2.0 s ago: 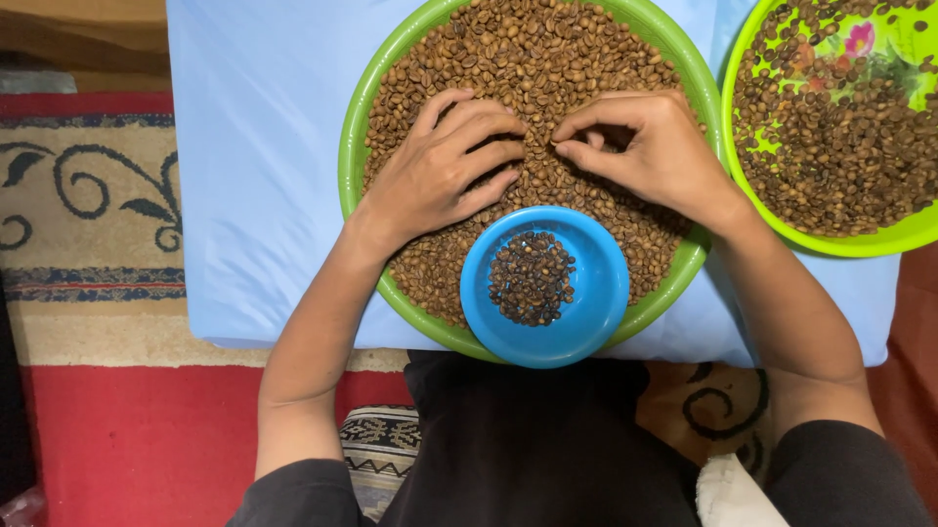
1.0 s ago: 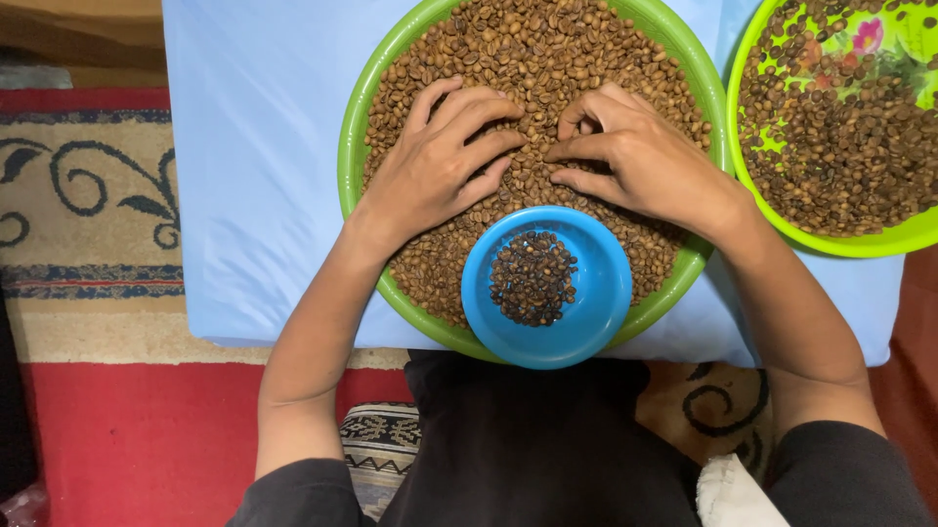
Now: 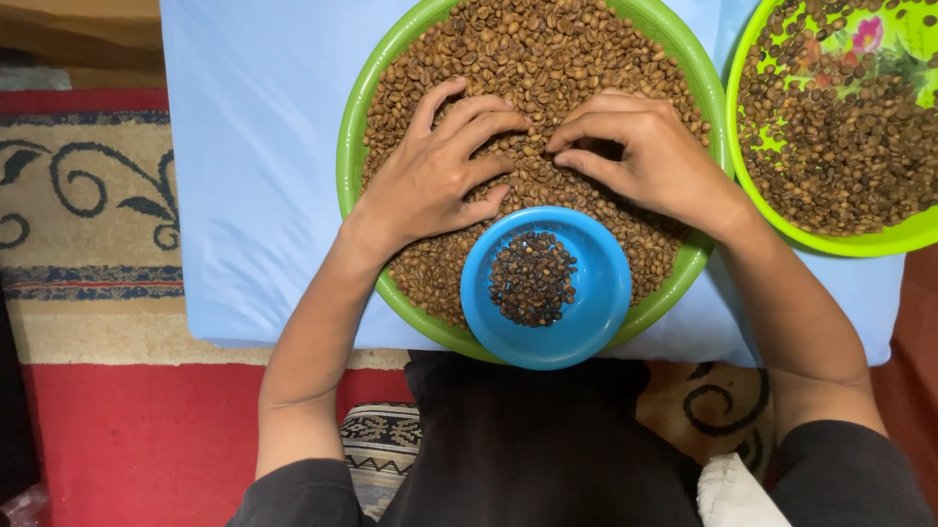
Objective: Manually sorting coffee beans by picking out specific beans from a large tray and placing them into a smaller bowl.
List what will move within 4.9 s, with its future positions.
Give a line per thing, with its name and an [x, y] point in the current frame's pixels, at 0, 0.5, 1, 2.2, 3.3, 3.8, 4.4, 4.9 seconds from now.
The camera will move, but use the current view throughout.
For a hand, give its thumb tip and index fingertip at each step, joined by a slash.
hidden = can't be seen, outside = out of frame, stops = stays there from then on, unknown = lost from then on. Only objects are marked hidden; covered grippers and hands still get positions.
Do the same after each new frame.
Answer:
left hand: [505, 182]/[504, 171] [511, 180]/[505, 171] [518, 174]/[518, 162] [521, 177]/[533, 134] [506, 173]/[518, 136] [460, 315]/[462, 195] [474, 252]/[467, 163] [484, 223]/[494, 129]
right hand: [562, 163]/[557, 151] [565, 170]/[558, 153] [562, 205]/[548, 187] [573, 290]/[536, 265] [618, 179]/[608, 147] [639, 306]/[620, 186] [623, 244]/[599, 156] [604, 197]/[553, 107]

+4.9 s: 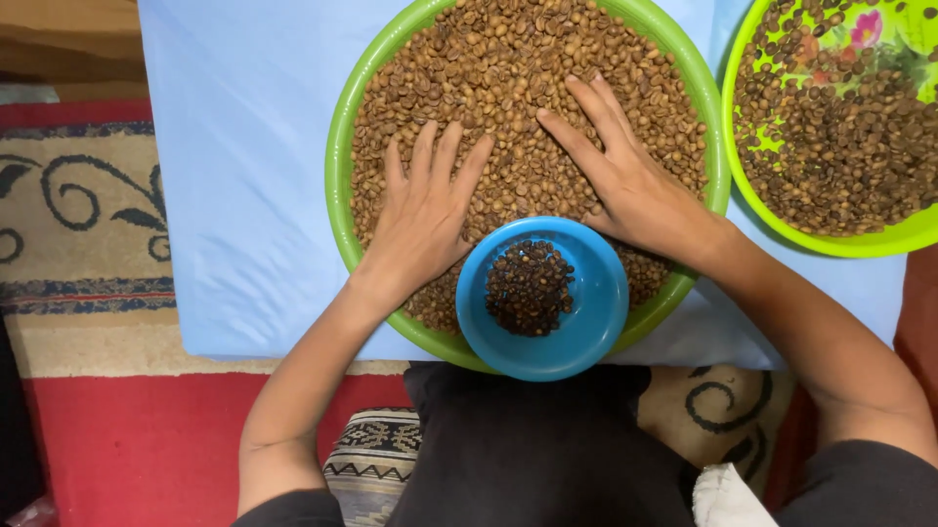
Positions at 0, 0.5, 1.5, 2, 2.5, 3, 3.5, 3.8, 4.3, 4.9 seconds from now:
left hand: [477, 230]/[483, 135] [479, 160]/[507, 122] [476, 239]/[442, 111] [473, 206]/[497, 100] [457, 221]/[476, 130] [505, 171]/[497, 150] [502, 160]/[495, 148] [497, 181]/[498, 169] [524, 252]/[530, 239] [535, 276]/[542, 242]
right hand: [598, 201]/[543, 113] [594, 162]/[543, 104] [589, 227]/[602, 100] [595, 198]/[549, 98] [619, 198]/[594, 133] [570, 171]/[568, 144] [580, 170]/[580, 142] [585, 167]/[582, 138] [586, 172]/[584, 142] [593, 228]/[593, 191]

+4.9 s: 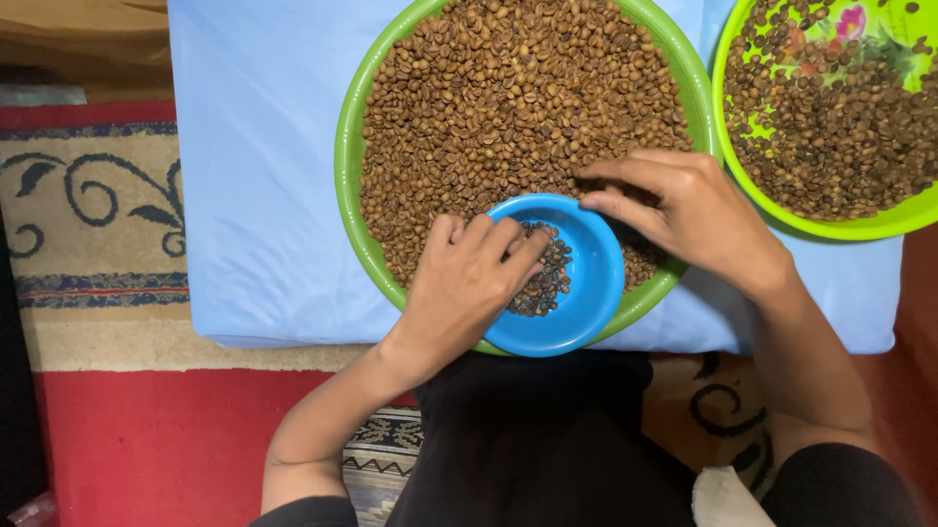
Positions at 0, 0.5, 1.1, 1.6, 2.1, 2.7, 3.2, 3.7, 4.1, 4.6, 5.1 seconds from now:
small blue plastic bowl: [542, 275] [542, 274] [541, 304] [540, 273] [538, 227] [461, 208] [409, 241] [433, 245] [475, 254] [484, 257] [484, 257]
left hand: [535, 254]/[542, 220] [478, 273]/[479, 229] [474, 297]/[482, 252] [477, 268]/[478, 226] [470, 229]/[472, 179] [379, 210]/[385, 164] [333, 237]/[340, 195] [359, 241]/[367, 202] [407, 253]/[417, 213] [418, 259]/[427, 218] [420, 259]/[430, 220]
right hand: [591, 208]/[591, 173] [606, 253]/[597, 203] [605, 279]/[593, 236] [604, 249]/[596, 210] [601, 202]/[598, 164] [620, 196]/[623, 168] [584, 277]/[580, 263] [588, 272]/[587, 269] [605, 254]/[599, 240] [549, 255]/[538, 255] [498, 250]/[495, 258]

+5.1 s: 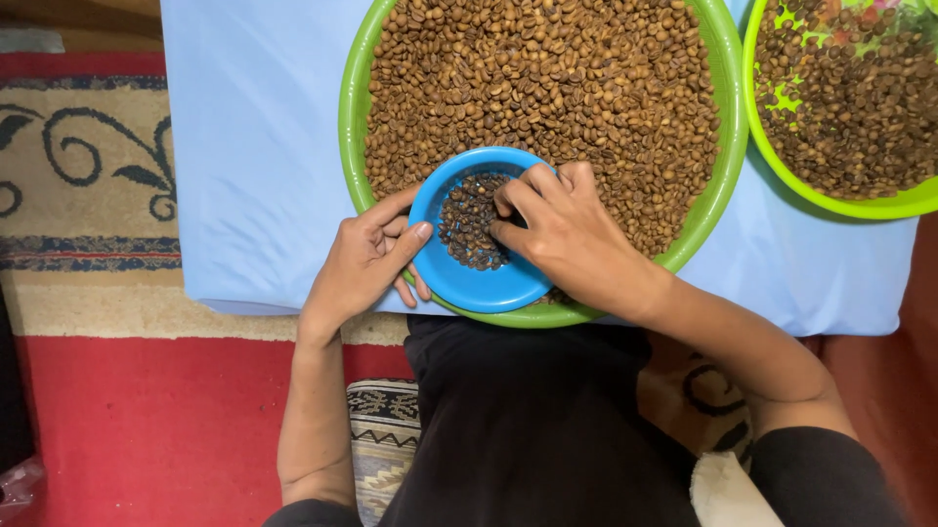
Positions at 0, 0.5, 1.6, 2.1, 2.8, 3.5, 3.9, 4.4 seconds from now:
small blue plastic bowl: [491, 228] [468, 240] [450, 221] [473, 229] [513, 241] [511, 237] [491, 233] [511, 236]
left hand: [423, 229]/[435, 189] [391, 236]/[400, 195] [380, 224]/[387, 182] [399, 225]/[412, 188] [440, 234]/[456, 196] [445, 238]/[458, 202] [424, 234]/[437, 196] [446, 239]/[458, 202]
right hand: [506, 221]/[503, 230] [621, 188]/[613, 166] [606, 240]/[606, 220] [614, 232]/[620, 203] [536, 245]/[513, 246] [631, 201]/[628, 180] [612, 236]/[609, 220] [615, 228]/[613, 211]

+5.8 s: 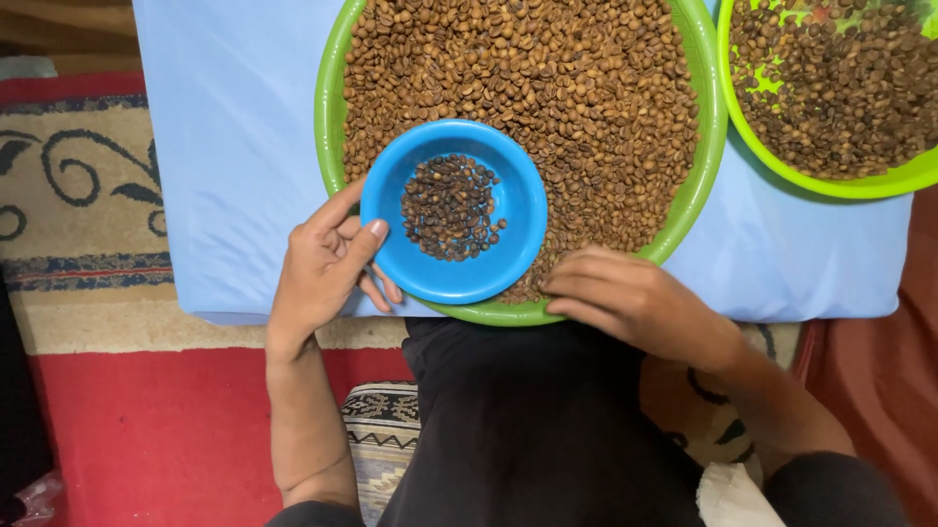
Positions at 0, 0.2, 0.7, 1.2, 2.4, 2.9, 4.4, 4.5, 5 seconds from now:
small blue plastic bowl: [454, 211] [423, 205] [404, 197] [430, 187] [478, 201] [513, 213] [628, 127] stops
left hand: [378, 225]/[385, 178] [346, 216]/[355, 170] [329, 213]/[335, 167] [353, 206]/[358, 158] [409, 224]/[408, 169] [452, 241]/[450, 181] [448, 219]/[449, 198] [457, 218]/[458, 202] [510, 227]/[509, 202]
right hand: [553, 299]/[540, 290] [513, 336]/[499, 319] [525, 298]/[511, 262] [575, 227]/[574, 211] [607, 192]/[611, 183] [548, 217]/[552, 217] [704, 109]/[698, 82] stops

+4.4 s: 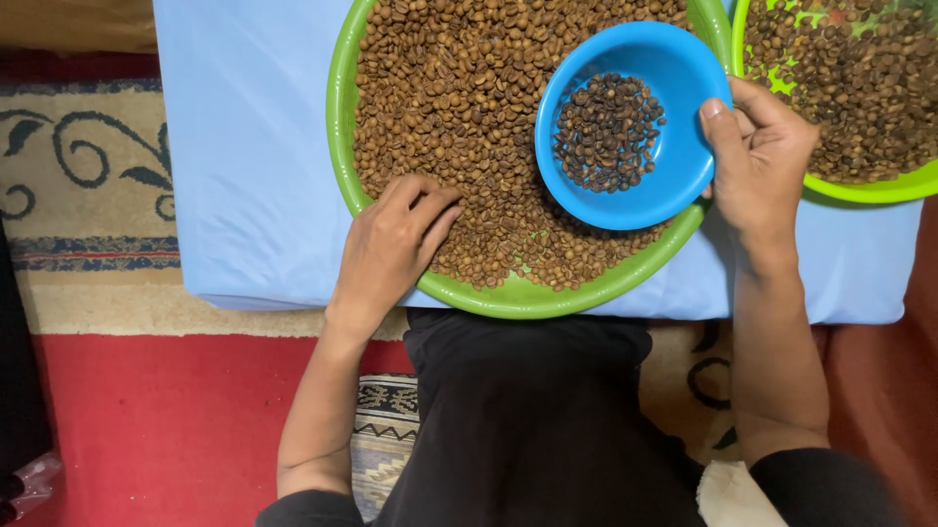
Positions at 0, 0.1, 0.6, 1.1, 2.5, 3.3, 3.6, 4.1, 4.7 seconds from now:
small blue plastic bowl: [633, 126] [636, 127] [637, 128] [629, 136] [609, 158] [603, 169] [642, 144] [661, 140] [653, 151]
left hand: [454, 212]/[455, 192] [463, 212]/[464, 196] [515, 222]/[514, 197] [501, 243]/[504, 224] [514, 217]/[508, 207] [554, 199]/[559, 185] [491, 175]/[493, 161] [469, 147]/[467, 128] [476, 142]/[477, 124]
right hand: [708, 109]/[703, 83] [712, 108]/[705, 85] [709, 113]/[702, 86] [699, 123]/[693, 94] [680, 145]/[676, 116] [674, 157]/[671, 127] [719, 132]/[711, 100] [739, 131]/[735, 102] [729, 141]/[726, 110]

